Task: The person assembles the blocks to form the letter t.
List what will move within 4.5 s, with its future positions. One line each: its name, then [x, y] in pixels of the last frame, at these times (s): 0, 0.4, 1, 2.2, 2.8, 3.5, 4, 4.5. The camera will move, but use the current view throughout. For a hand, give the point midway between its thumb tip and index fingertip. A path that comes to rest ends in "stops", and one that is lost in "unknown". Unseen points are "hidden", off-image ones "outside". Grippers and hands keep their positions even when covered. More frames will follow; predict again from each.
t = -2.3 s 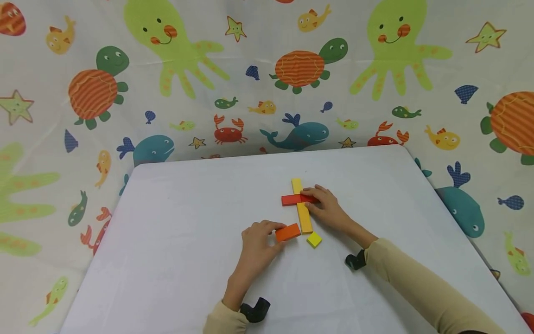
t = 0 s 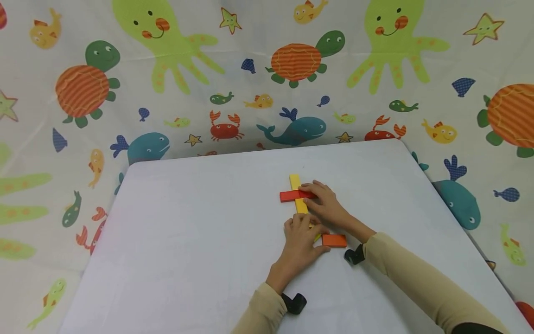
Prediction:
left hand: [327, 242] [324, 242] [325, 242] [302, 225] [305, 234] [304, 236] [307, 234] [320, 238]

